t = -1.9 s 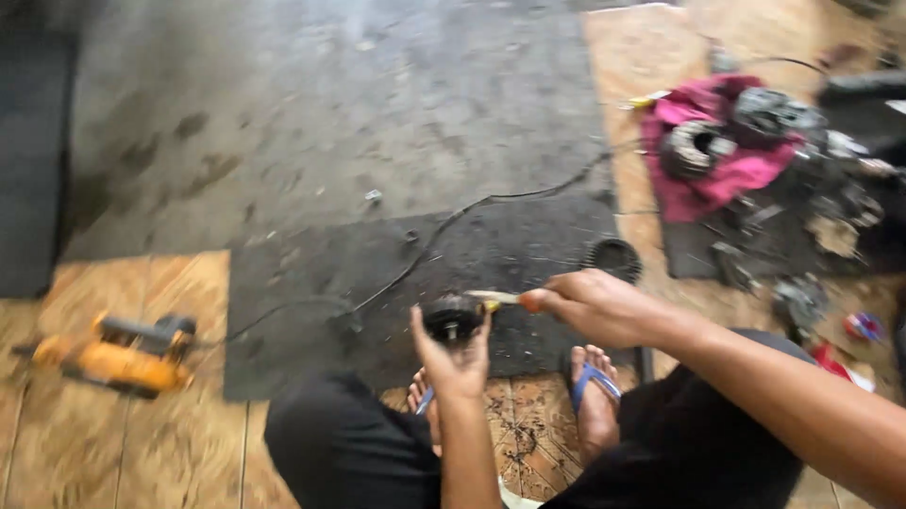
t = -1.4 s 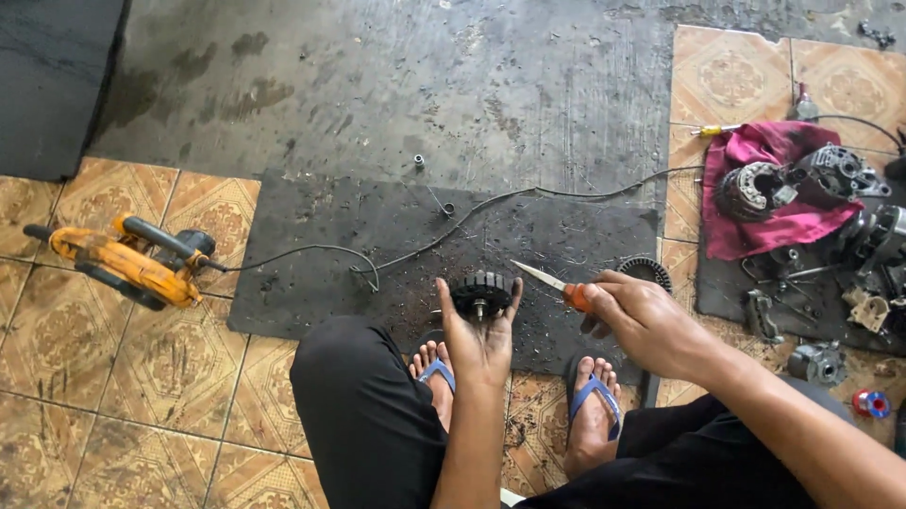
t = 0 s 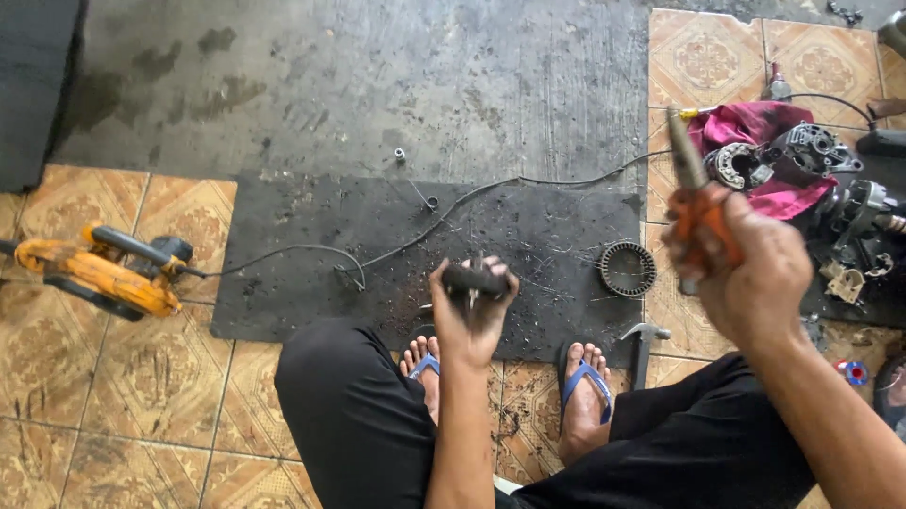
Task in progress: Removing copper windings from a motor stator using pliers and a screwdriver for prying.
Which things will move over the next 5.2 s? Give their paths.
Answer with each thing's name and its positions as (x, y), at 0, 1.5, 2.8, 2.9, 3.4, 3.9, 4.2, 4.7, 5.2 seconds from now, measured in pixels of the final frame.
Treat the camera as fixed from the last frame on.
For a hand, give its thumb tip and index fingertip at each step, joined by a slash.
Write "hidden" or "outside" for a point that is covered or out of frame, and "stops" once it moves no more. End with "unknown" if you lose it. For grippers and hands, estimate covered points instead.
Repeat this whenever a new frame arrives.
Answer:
black slotted motor core with shaft: (474, 283) (483, 278) (488, 299) (490, 299) (497, 291) (477, 290) (472, 292) (485, 300) (484, 303)
orange-handled needle-nose pliers: (697, 198) (600, 282) (563, 354) (564, 358) (687, 231) (616, 346) (581, 378) (586, 276) (589, 272)
left hand: (445, 263)/(475, 260) (445, 263)/(471, 268) (450, 271)/(478, 285) (451, 272)/(476, 284) (472, 270)/(502, 268) (444, 280)/(469, 277) (429, 279)/(448, 282) (443, 282)/(471, 283) (442, 292)/(471, 289)
right hand: (730, 208)/(706, 228) (622, 282)/(630, 326) (585, 350)/(602, 383) (584, 354)/(596, 386) (724, 237)/(690, 237) (640, 344)/(627, 367) (604, 374)/(605, 398) (604, 283)/(600, 308) (611, 270)/(601, 305)

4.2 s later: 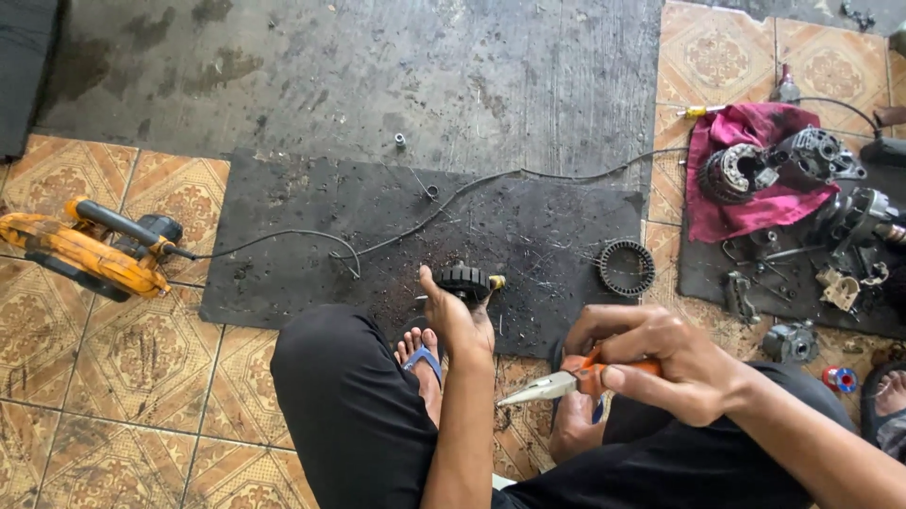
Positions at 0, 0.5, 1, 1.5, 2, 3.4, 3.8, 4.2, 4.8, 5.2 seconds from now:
black slotted motor core with shaft: (464, 283) (479, 292) (477, 295) (488, 303) (493, 301) (524, 245) (560, 243) (500, 235) (499, 284) (482, 298)
orange-handled needle-nose pliers: (578, 379) (584, 271) (586, 267) (554, 294) (556, 314) (603, 271) (632, 239) (739, 288) (799, 195) (775, 196)
left hand: (421, 269)/(440, 273) (436, 273)/(464, 274) (435, 283)/(464, 280) (439, 291)/(473, 286) (444, 287)/(476, 283) (501, 211)/(533, 192) (546, 218)/(585, 216) (493, 212)/(490, 207) (536, 286)/(525, 254) (467, 266)/(501, 250)
right hand: (603, 377)/(601, 399) (602, 279)/(596, 303) (609, 265)/(597, 301) (565, 315)/(583, 327) (568, 326)/(580, 345) (624, 277)/(608, 308) (652, 250)/(637, 293) (742, 292)/(697, 299) (847, 209)/(809, 274) (821, 198)/(788, 270)

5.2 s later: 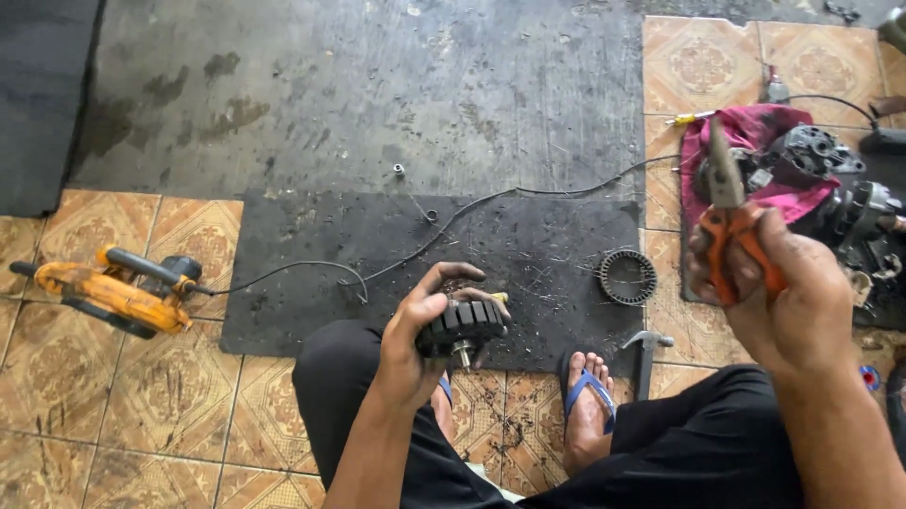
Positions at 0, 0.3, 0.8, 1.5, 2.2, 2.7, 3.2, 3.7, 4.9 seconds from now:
black slotted motor core with shaft: (462, 327) (457, 322) (474, 324) (437, 286) (452, 275) (413, 284) (450, 317) (456, 314) (479, 317)
orange-handled needle-nose pliers: (731, 212) (609, 284) (565, 309) (689, 270) (683, 230) (636, 296) (537, 348) (546, 335) (549, 345)
left hand: (444, 299)/(478, 280) (438, 292)/(465, 271) (456, 291)/(478, 275) (364, 252)/(453, 262) (386, 231)/(475, 248) (366, 254)/(402, 254) (422, 282)/(450, 285) (434, 278)/(456, 281) (443, 277)/(434, 283)
right hand: (770, 213)/(751, 281) (635, 294)/(603, 316) (577, 315)/(563, 340) (722, 274)/(697, 302) (715, 227)/(720, 276) (671, 303)/(626, 303) (559, 356)/(525, 361) (555, 347)/(535, 341) (564, 355)/(544, 374)

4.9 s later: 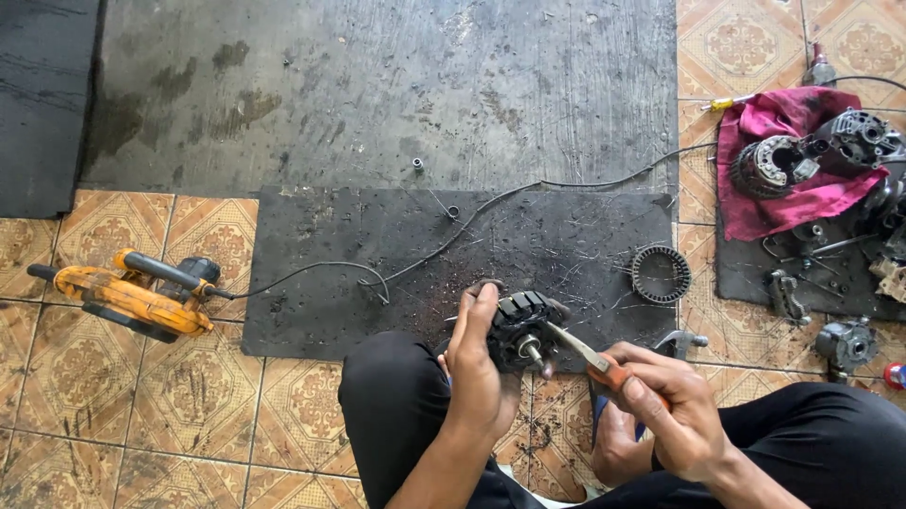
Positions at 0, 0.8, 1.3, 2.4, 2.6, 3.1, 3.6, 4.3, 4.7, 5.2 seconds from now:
black slotted motor core with shaft: (522, 332) (526, 345) (466, 309) (474, 312) (500, 323) (490, 329) (479, 333) (364, 335) (413, 321) (485, 327)
orange-handled needle-nose pliers: (606, 369) (653, 335) (702, 376) (839, 288) (880, 280) (649, 316) (615, 331) (584, 352) (611, 324) (599, 360)
left hand: (487, 293)/(469, 292) (568, 337)/(531, 307) (478, 294)/(452, 286) (439, 278)/(492, 283) (471, 276)/(508, 283) (458, 293)/(505, 303) (445, 300)/(484, 295) (319, 335)/(359, 292) (366, 319)/(403, 290) (454, 307)/(481, 285)
right hand: (627, 385)/(597, 398) (675, 354)/(652, 372) (724, 397)/(666, 388) (885, 305)/(844, 301) outside/(848, 284) (675, 337)/(633, 342) (651, 381)/(651, 342) (628, 358)/(591, 360) (653, 340)/(599, 335) (636, 373)/(596, 359)

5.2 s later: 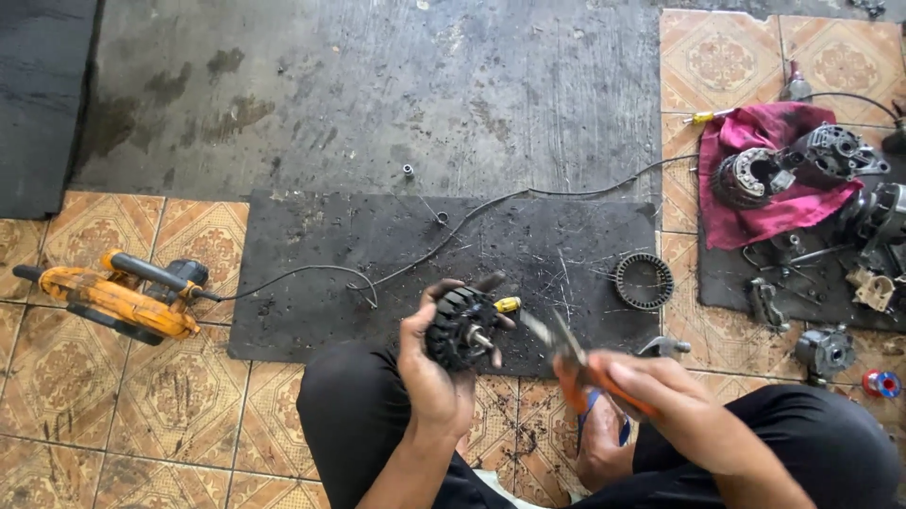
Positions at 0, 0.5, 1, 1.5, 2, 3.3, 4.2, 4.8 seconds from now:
black slotted motor core with shaft: (463, 328) (498, 333) (510, 331) (501, 313) (478, 329) (534, 339) (521, 344) (517, 364)
orange-handled needle-nose pliers: (578, 363) (576, 355) (586, 360) (584, 351) (630, 342) (643, 351) (607, 379) (620, 323)
left hand: (433, 309)/(460, 287) (471, 304)/(492, 294) (478, 298)/(490, 290) (476, 289)/(479, 289) (441, 280)/(492, 275) (583, 373)/(503, 270) (560, 371)/(494, 305) (559, 397)/(493, 334)
right hand: (612, 376)/(575, 363) (596, 357)/(586, 396) (608, 369)/(612, 415) (600, 364)/(596, 396) (664, 342)/(613, 360) (674, 367)/(622, 365) (644, 387)/(627, 411) (655, 332)/(618, 333)

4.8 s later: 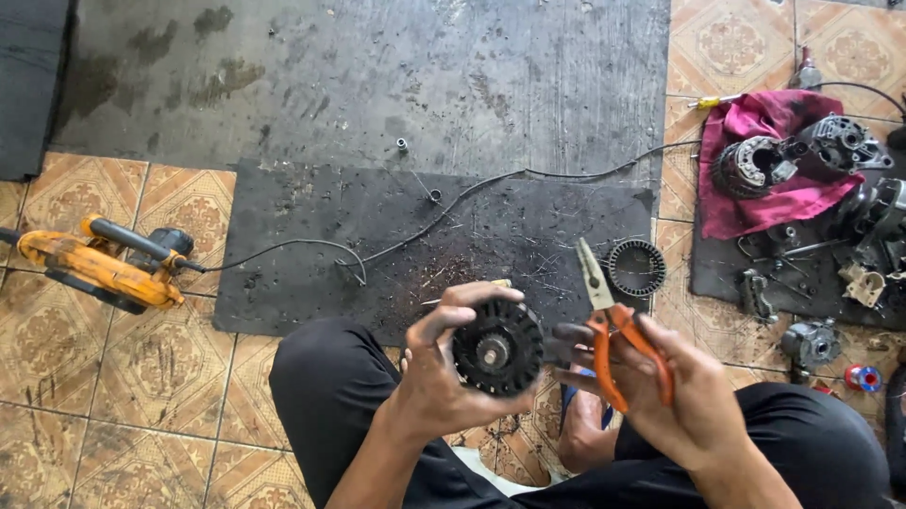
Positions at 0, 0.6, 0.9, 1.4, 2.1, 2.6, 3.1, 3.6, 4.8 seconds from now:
black slotted motor core with shaft: (497, 348) (553, 337) (527, 323) (466, 304) (482, 315) (489, 313) (500, 320) (491, 331) (485, 325)
orange-handled needle-nose pliers: (606, 310) (622, 298) (601, 308) (598, 364) (599, 355) (569, 364) (577, 378) (567, 387) (559, 396)
left hand: (539, 382)/(473, 317) (561, 430)/(513, 258) (448, 287)/(538, 271) (422, 281)/(482, 259) (440, 284)/(504, 272) (457, 289)/(509, 273) (473, 288)/(527, 283) (462, 291)/(525, 294) (447, 279)/(450, 302)
right hand: (641, 320)/(604, 320) (590, 350)/(620, 357) (585, 347)/(573, 352) (623, 374)/(593, 369) (620, 374)/(586, 357) (585, 393)/(570, 374) (594, 404)/(577, 393) (584, 389)/(583, 429) (574, 416)/(557, 405)

